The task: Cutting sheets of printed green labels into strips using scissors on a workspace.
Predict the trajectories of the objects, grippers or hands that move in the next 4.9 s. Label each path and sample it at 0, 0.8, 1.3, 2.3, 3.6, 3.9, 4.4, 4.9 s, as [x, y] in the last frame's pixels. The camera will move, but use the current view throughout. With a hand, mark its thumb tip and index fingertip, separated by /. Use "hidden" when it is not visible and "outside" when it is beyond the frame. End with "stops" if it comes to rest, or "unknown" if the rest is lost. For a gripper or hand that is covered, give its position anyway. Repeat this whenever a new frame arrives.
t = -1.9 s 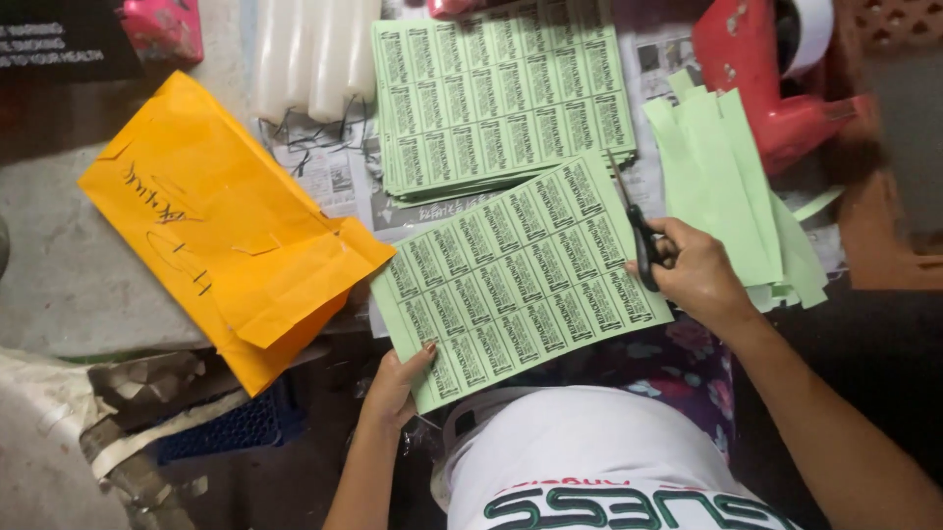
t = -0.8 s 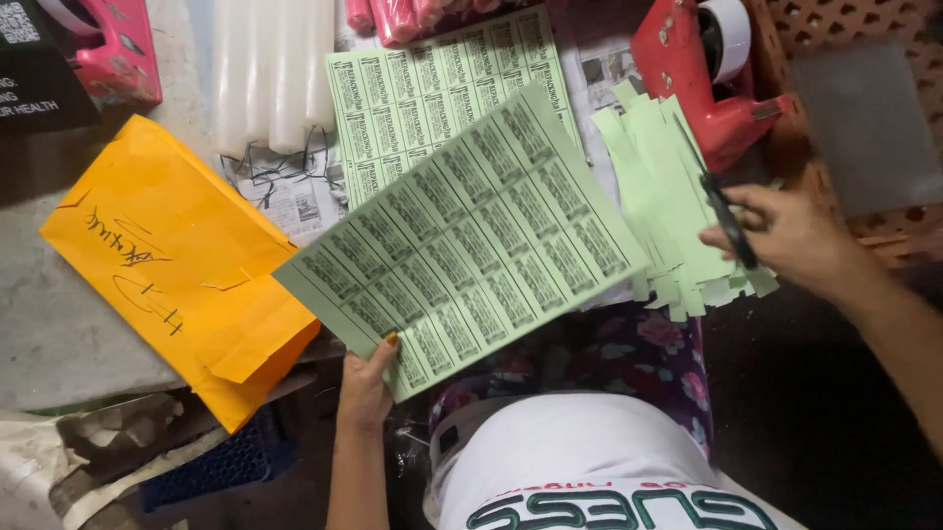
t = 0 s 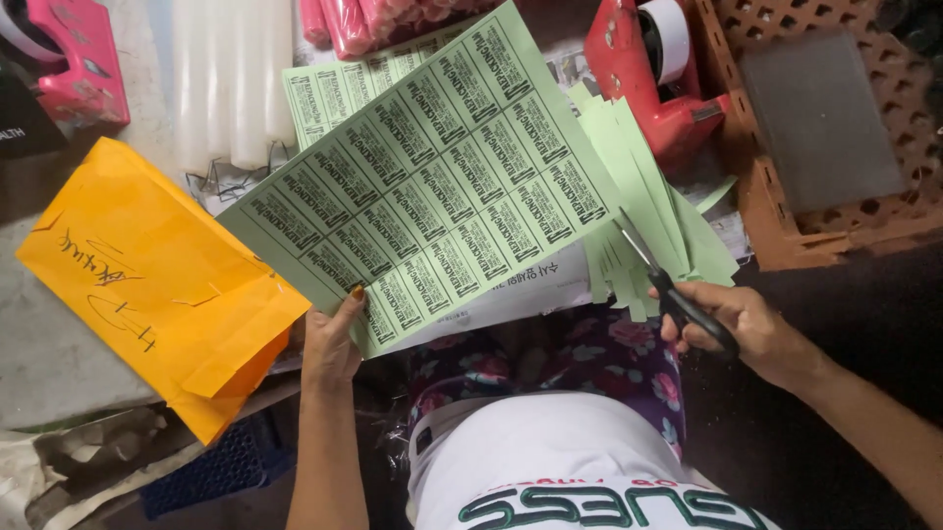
black-handled scissors: [663, 283] [652, 267] [648, 272] [654, 268] [659, 251] [659, 245] [656, 215] [649, 194]
green printed label sheet: [427, 188] [441, 193] [439, 200] [474, 225] [495, 250] [501, 256] [500, 247] [505, 247]
left hand: [362, 293]/[364, 300] [370, 295]/[364, 282] [370, 300]/[355, 299] [384, 309]/[378, 280] [403, 325]/[403, 295] [406, 327]/[403, 296] [408, 318]/[408, 293] [409, 308]/[409, 291]
right hand: [687, 328]/[649, 294] [668, 314]/[642, 275] [659, 324]/[641, 284] [661, 313]/[643, 289] [662, 294]/[657, 286] [669, 277]/[660, 285] [660, 255]/[652, 257] [651, 220]/[643, 222]

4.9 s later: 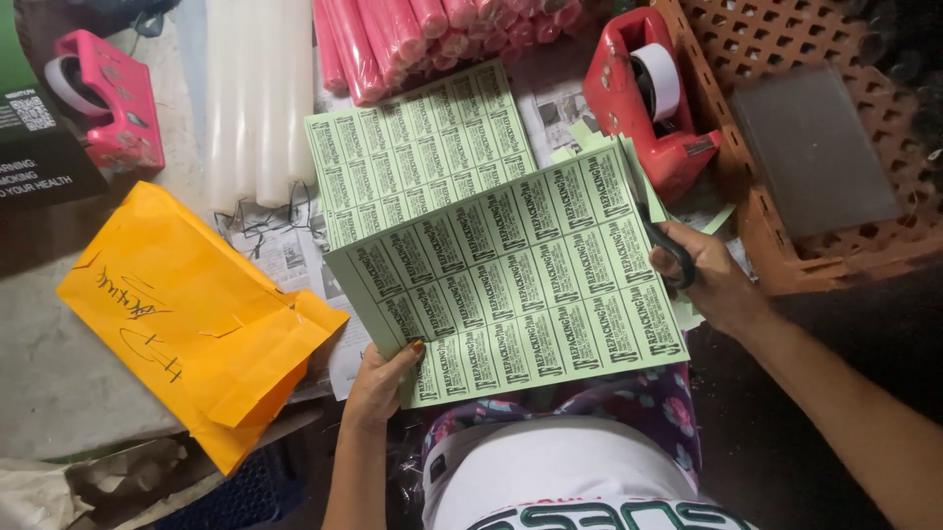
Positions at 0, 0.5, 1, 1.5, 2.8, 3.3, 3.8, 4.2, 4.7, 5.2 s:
black-handled scissors: [650, 224] [636, 217] [656, 178] [455, 168] [555, 221] [615, 303] [636, 322] [643, 311] [645, 299] [639, 300]
green printed label sheet: [513, 277] [507, 280] [498, 267] [471, 302] [432, 273] [414, 279] [426, 259] [440, 251] [450, 249] [448, 250]
left hand: [422, 337]/[422, 320] [426, 334]/[427, 323] [415, 329]/[417, 317] [359, 321]/[372, 320] [400, 344]/[395, 342] [380, 349]/[361, 373] [364, 335]/[326, 345] [372, 326]/[328, 332] [380, 320]/[342, 317] [378, 322]/[340, 317]
right hand: [652, 249]/[645, 250] [640, 243]/[637, 252] [657, 216]/[647, 207] [473, 233]/[452, 177] [534, 262]/[554, 229] [631, 351]/[614, 314] [662, 367]/[638, 324] [667, 354]/[635, 320] [667, 343]/[636, 310] [661, 349]/[635, 318]

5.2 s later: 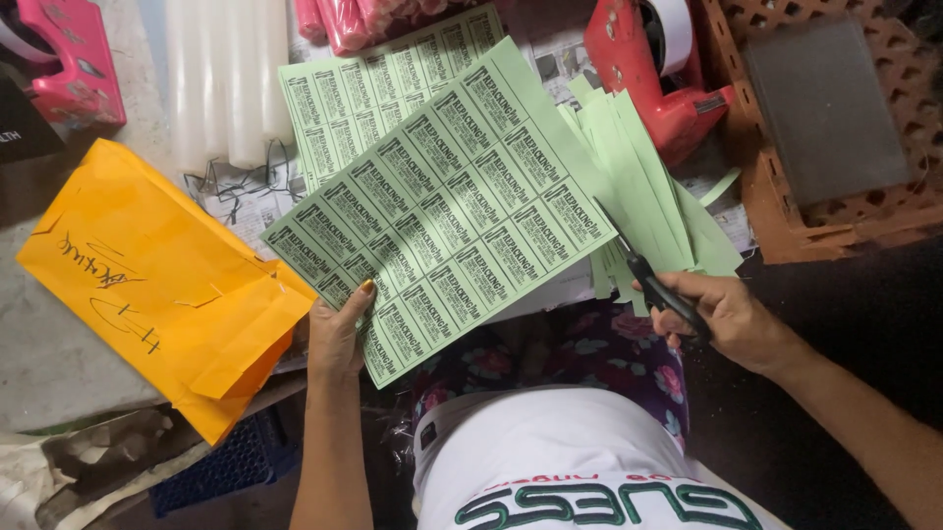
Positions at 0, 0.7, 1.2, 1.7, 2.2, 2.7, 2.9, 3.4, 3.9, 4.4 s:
black-handled scissors: [641, 268] [652, 264] [661, 249] [659, 247] [657, 234] [650, 211] [643, 205] [636, 161] [720, 189] [673, 254]
green printed label sheet: [442, 215] [469, 227] [493, 246] [494, 248] [504, 255] [506, 258] [505, 254] [509, 235] [429, 128] [424, 115]
left hand: [370, 291]/[329, 285] [392, 294]/[355, 280] [409, 300]/[407, 306] [411, 302]/[406, 307] [418, 305]/[413, 306] [419, 307]/[415, 307] [421, 303]/[418, 295] [425, 271]/[422, 273] [354, 157]/[322, 162] [352, 136]/[305, 133]
right hand: [661, 318]/[636, 286] [660, 311]/[639, 287] [678, 292]/[648, 294] [676, 289]/[642, 291] [664, 271]/[659, 283] [649, 245]/[636, 242] [638, 237]/[629, 229] [635, 188]/[636, 189] [697, 249]/[691, 212] [648, 306]/[652, 273]

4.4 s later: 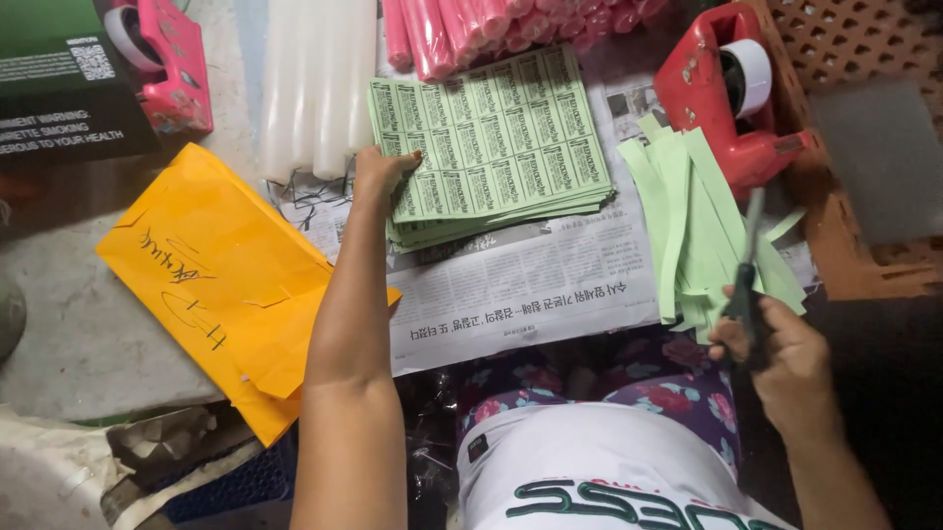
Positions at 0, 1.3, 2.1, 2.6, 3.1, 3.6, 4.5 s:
black-handled scissors: [744, 280] [633, 298] [616, 303] [618, 305] [613, 307] [612, 309] [590, 317]
left hand: [424, 155]/[375, 150] [297, 304]/[312, 278] [329, 304]/[314, 298] [326, 301]/[311, 301] [320, 301]/[314, 299] [320, 302]/[314, 300] [374, 314]/[380, 321]
right hand: [720, 328]/[720, 297] [625, 346]/[626, 308] [610, 351]/[610, 313] [612, 355]/[611, 318] [608, 357]/[607, 320] [607, 356]/[606, 321] [590, 362]/[587, 328]

